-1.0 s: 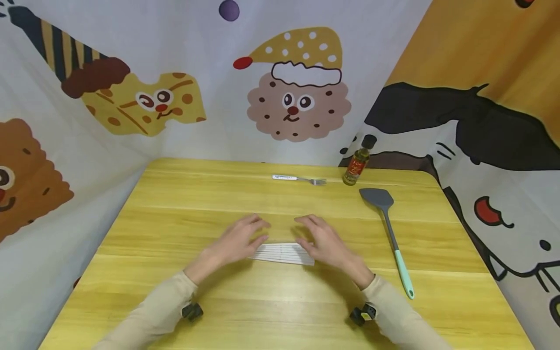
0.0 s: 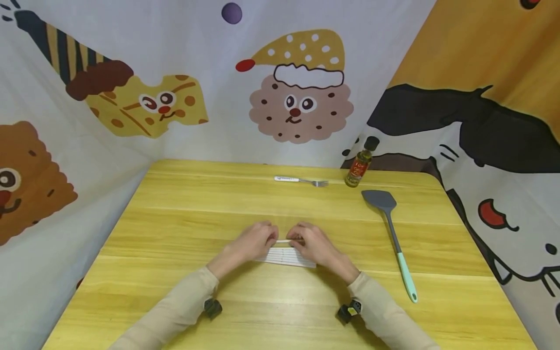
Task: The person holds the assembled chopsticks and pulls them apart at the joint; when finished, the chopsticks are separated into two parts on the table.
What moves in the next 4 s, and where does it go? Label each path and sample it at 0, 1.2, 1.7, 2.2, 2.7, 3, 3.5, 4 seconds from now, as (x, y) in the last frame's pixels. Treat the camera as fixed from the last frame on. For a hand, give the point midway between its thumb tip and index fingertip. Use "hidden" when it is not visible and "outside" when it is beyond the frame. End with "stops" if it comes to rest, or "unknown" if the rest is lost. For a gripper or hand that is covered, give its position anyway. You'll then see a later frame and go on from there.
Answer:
white chopstick tip half: (275, 241) (277, 233) (255, 214) (234, 197) (258, 182) (265, 179) (270, 185) (272, 186)
white chopstick handle half: (293, 241) (294, 235) (349, 217) (336, 208) (322, 192) (317, 187) (311, 187) (309, 187)
right hand: (290, 242) (295, 237) (348, 221) (339, 209) (325, 193) (319, 189) (313, 187) (310, 190)

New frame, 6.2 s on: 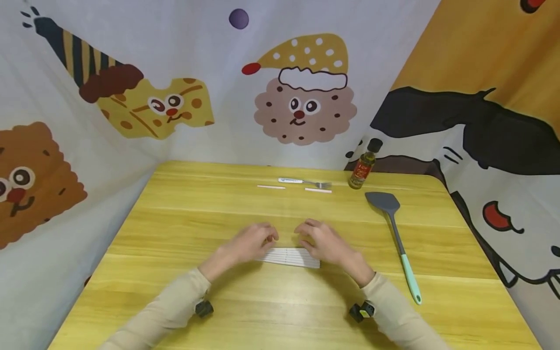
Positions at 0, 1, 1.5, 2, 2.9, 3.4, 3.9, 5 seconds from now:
white chopstick tip half: (276, 249) (279, 243) (256, 217) (257, 196) (273, 188) (273, 192) (275, 193) (270, 192)
white chopstick handle half: (297, 249) (296, 242) (326, 222) (330, 199) (314, 190) (313, 193) (313, 195) (318, 194)
left hand: (277, 244) (280, 246) (256, 221) (256, 197) (271, 188) (272, 192) (274, 193) (275, 212)
right hand: (299, 239) (297, 243) (327, 223) (331, 200) (317, 189) (314, 195) (314, 195) (308, 211)

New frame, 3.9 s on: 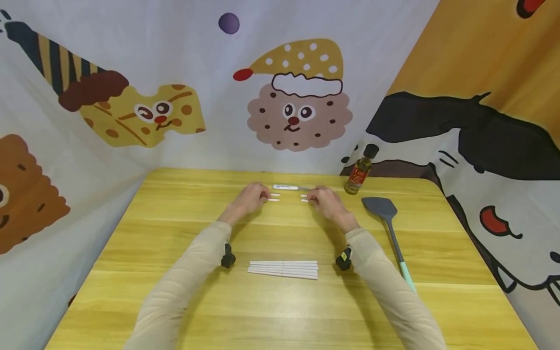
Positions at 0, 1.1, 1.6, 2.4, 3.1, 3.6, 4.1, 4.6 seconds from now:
white chopstick tip half: (266, 262) (266, 262) (266, 262) (276, 258) (276, 245) (280, 242) (282, 244) (205, 215)
white chopstick handle half: (300, 262) (300, 262) (300, 262) (293, 257) (293, 246) (298, 244) (300, 246) (360, 227)
left hand: (269, 200) (271, 221) (277, 250) (274, 258) (276, 246) (280, 243) (279, 245) (208, 215)
right hand: (310, 202) (304, 219) (293, 247) (291, 259) (297, 246) (302, 243) (306, 245) (361, 226)

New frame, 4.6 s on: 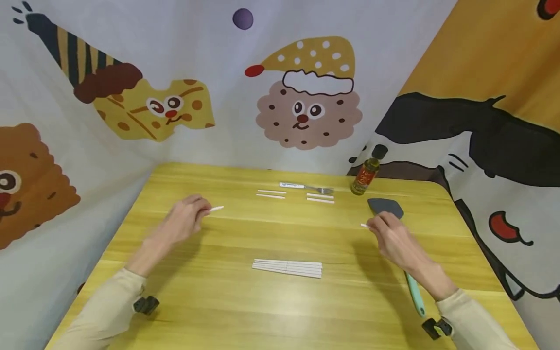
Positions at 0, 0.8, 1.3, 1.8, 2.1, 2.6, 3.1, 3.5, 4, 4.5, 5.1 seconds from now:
white chopstick tip half: (213, 209) (267, 199) (276, 201) (277, 204) (277, 204) stops
white chopstick handle half: (368, 227) (330, 203) (319, 203) (318, 205) (317, 206) (319, 213) stops
left hand: (216, 210) (264, 197) (273, 200) (275, 203) (276, 204) (274, 202) (275, 224) (278, 248) (281, 263) stops
right hand: (368, 226) (329, 201) (320, 202) (318, 205) (317, 206) (316, 203) (312, 212) (302, 233) (297, 257) (297, 260) (302, 256)

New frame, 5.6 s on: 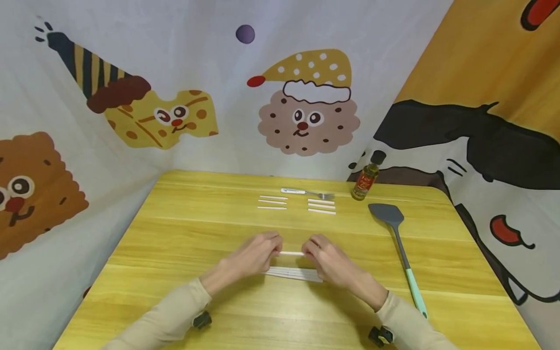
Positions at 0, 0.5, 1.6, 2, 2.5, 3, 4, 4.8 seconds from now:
white chopstick tip half: (282, 253) (224, 214) (271, 211) (275, 211) (275, 213) (277, 213) (273, 216) (273, 216)
white chopstick handle half: (301, 254) (363, 239) (328, 214) (320, 213) (316, 215) (316, 214) (318, 219) (318, 219)
left hand: (278, 255) (224, 220) (266, 211) (272, 211) (272, 213) (274, 214) (277, 246) (281, 269)
right hand: (306, 255) (364, 241) (327, 213) (321, 212) (318, 216) (318, 216) (310, 235) (300, 267)

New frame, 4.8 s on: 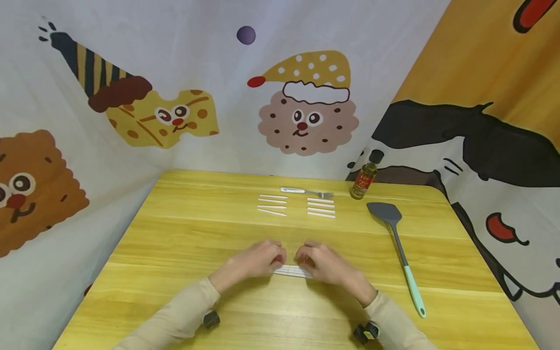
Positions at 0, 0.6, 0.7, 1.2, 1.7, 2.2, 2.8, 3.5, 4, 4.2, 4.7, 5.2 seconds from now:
white chopstick tip half: (282, 265) (283, 261) (283, 260) (272, 248) (257, 224) (270, 220) stops
white chopstick handle half: (297, 266) (297, 261) (297, 260) (310, 246) (335, 228) (325, 219) (316, 218) (316, 220) stops
left hand: (282, 267) (282, 264) (283, 263) (269, 251) (255, 225) (269, 220) (273, 220) (275, 220) (273, 218) (271, 219) (277, 247) (282, 265)
right hand: (300, 264) (298, 262) (298, 261) (315, 247) (336, 228) (324, 219) (316, 219) (315, 221) (316, 219) (317, 221) (307, 246) (297, 267)

